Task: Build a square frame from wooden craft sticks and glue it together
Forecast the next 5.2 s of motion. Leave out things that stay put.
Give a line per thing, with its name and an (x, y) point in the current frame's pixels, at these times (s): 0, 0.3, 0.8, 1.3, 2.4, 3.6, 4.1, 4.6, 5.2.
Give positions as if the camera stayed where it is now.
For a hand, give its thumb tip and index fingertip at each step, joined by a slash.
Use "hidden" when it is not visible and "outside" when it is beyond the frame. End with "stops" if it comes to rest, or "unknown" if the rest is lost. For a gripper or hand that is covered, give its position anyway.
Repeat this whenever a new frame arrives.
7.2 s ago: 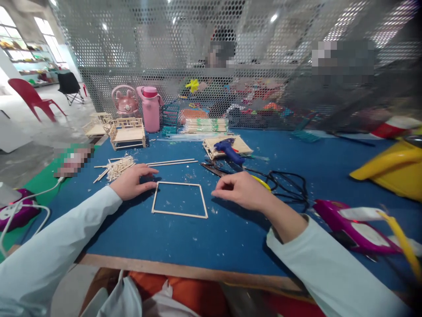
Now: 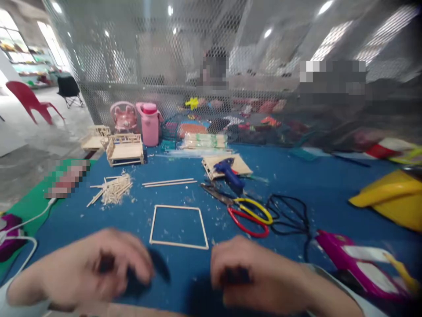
rectangular wooden stick frame: (179, 226) (179, 226) (181, 226) (179, 227) (178, 210) (177, 194) (177, 204) (176, 224) (174, 219)
left hand: (135, 261)/(153, 245) (151, 245)/(155, 204) (154, 244)/(157, 208) (153, 247)/(156, 208) (158, 187)/(157, 190) (148, 182)/(146, 167) (159, 211)/(156, 185) (157, 226)/(156, 197) (157, 201)/(156, 198)
right hand: (213, 289)/(215, 288) (214, 249)/(214, 242) (210, 249)/(210, 248) (205, 232)/(209, 231) (202, 197)/(201, 190) (200, 213)/(194, 210) (208, 216)/(198, 210) (212, 226)/(196, 224) (195, 208)/(198, 207)

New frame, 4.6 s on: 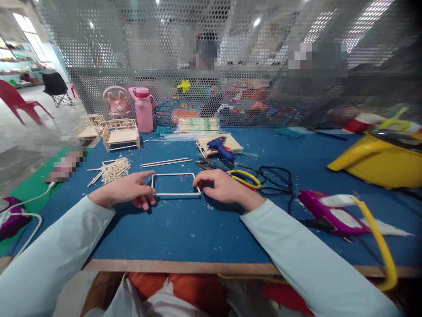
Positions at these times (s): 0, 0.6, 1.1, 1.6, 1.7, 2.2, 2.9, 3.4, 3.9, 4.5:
scissors with red and yellow handles: (234, 175) (234, 175) (234, 175) (225, 177) (225, 178) (230, 196) (198, 207) (195, 206) (195, 208) (212, 167)
left hand: (158, 193)/(155, 172) (156, 176)/(155, 175) (156, 176)/(154, 175) (150, 177)/(157, 171) (150, 178)/(158, 172) (156, 182)/(160, 182) (160, 187)/(161, 183) (159, 186)/(161, 180) (159, 186)/(161, 180) (148, 177)/(153, 177)
right hand: (209, 190)/(194, 190) (192, 180)/(195, 179) (193, 178)/(194, 181) (241, 185)/(229, 173) (243, 188)/(230, 175) (234, 204)/(229, 191) (208, 208)/(191, 198) (204, 206)/(189, 199) (200, 205)/(190, 202) (211, 173)/(204, 161)

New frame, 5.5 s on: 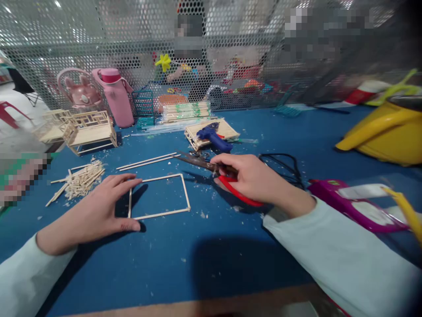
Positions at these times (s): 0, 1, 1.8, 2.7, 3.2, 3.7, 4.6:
rectangular wooden stick frame: (159, 196) (169, 179) (150, 185) (137, 182) (138, 180) (136, 180) (158, 185)
scissors with red and yellow handles: (221, 172) (213, 168) (202, 176) (164, 193) (169, 197) (173, 201) (195, 165)
left hand: (138, 225)/(144, 182) (134, 195)/(126, 153) (124, 178)/(136, 177) (138, 194)/(146, 187) (138, 203)/(142, 199) (140, 201)/(145, 198) (131, 185)/(134, 183)
right hand: (215, 178)/(209, 169) (194, 173)/(197, 161) (184, 187)/(190, 161) (149, 219)/(153, 179) (157, 230)/(157, 183) (160, 224)/(160, 187) (176, 175)/(184, 156)

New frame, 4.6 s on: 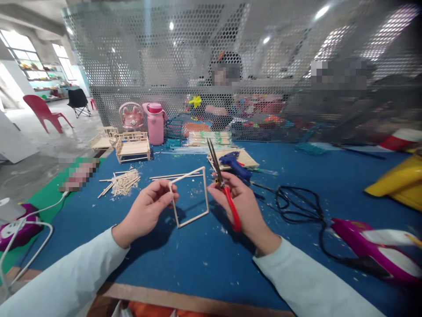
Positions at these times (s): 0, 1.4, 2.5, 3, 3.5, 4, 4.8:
rectangular wooden stick frame: (191, 196) (189, 214) (191, 218) (193, 216) (193, 214) (192, 204) (198, 237)
scissors with red and yellow handles: (222, 186) (216, 196) (208, 200) (205, 203) (206, 204) (222, 189) (214, 206)
left hand: (177, 192)/(174, 191) (167, 180)/(166, 183) (178, 193)/(179, 183) (181, 196)/(182, 190) (181, 195)/(181, 189) (174, 190)/(175, 179) (181, 202)/(188, 191)
right hand: (206, 191)/(212, 177) (202, 203)/(206, 184) (210, 205)/(201, 188) (210, 204)/(197, 190) (212, 204)/(199, 190) (205, 191)/(210, 181) (201, 219)/(196, 190)

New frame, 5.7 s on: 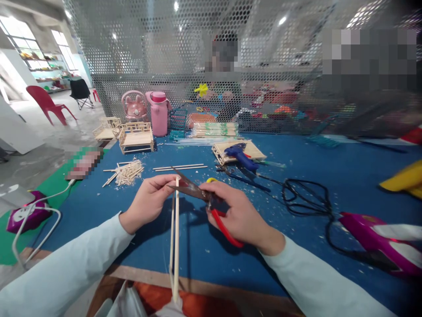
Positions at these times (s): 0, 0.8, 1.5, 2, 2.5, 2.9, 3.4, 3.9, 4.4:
rectangular wooden stick frame: (175, 240) (196, 243) (172, 249) (172, 251) (206, 234) (200, 184) (196, 181) (198, 197) (202, 194)
scissors with red and yellow handles: (210, 201) (208, 202) (205, 198) (205, 197) (226, 186) (238, 183) (247, 177) (235, 183) (239, 182)
left hand: (183, 182)/(187, 185) (183, 186)/(187, 187) (185, 188)/(186, 192) (188, 190)/(190, 194) (182, 181)/(184, 182) (172, 173)/(169, 173) (171, 174)/(168, 175) (189, 198)/(181, 168) (206, 220)/(209, 188)
right hand: (210, 207)/(197, 189) (206, 205)/(195, 189) (207, 202)/(195, 187) (210, 201)/(195, 186) (211, 194)/(210, 174) (229, 180)/(217, 175) (231, 179)/(226, 168) (217, 190)/(211, 176) (219, 187)/(215, 173)

